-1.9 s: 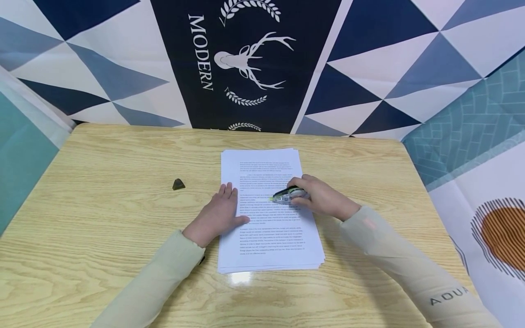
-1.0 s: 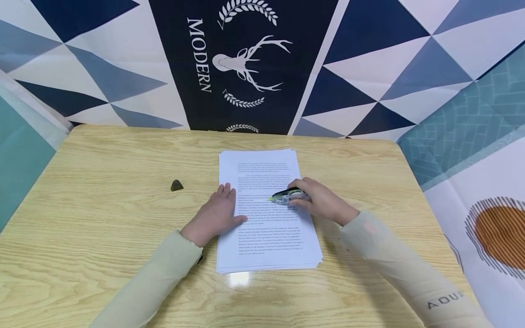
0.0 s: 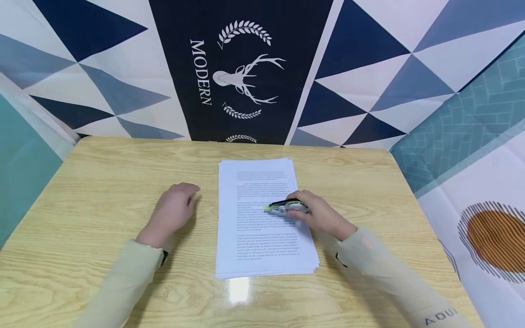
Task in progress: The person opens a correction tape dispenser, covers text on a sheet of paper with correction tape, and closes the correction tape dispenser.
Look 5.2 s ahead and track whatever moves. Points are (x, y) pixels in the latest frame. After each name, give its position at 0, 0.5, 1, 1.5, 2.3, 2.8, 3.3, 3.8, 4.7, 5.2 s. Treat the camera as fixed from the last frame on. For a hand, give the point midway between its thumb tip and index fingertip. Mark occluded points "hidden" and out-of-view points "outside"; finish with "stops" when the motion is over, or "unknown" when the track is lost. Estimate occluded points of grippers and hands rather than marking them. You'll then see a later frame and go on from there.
correction tape dispenser: (287, 207) (287, 209) (288, 210) (287, 209) (285, 209) (279, 212) stops
small dark dispenser cap: (178, 193) (178, 194) (178, 197) (189, 201) (221, 209) (235, 214) (244, 214) (248, 214) stops
left hand: (203, 193) (185, 195) (186, 199) (201, 206) (231, 210) (247, 217) (255, 217) (259, 217) (260, 214) (262, 214)
right hand: (293, 209) (293, 210) (294, 211) (293, 210) (291, 210) (285, 214) (281, 216) stops

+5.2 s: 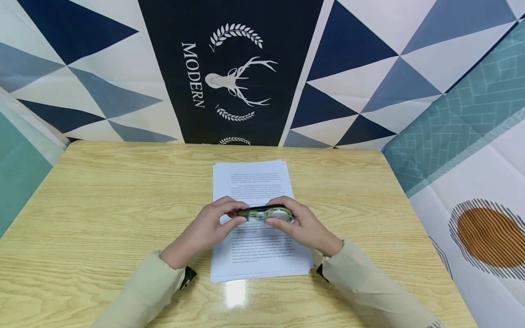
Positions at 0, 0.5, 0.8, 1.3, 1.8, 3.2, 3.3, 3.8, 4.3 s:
correction tape dispenser: (269, 214) (269, 215) (269, 216) (267, 218) (267, 220) (269, 230) (272, 227) (294, 207) (316, 201)
small dark dispenser cap: (243, 213) (243, 214) (243, 214) (241, 216) (241, 218) (252, 212) (256, 206) (284, 185) (309, 182)
left hand: (256, 215) (257, 216) (257, 216) (255, 218) (256, 222) (257, 207) (254, 204) (243, 201) (243, 201)
right hand: (274, 215) (274, 215) (273, 216) (271, 219) (273, 219) (285, 224) (288, 220) (311, 200) (334, 195)

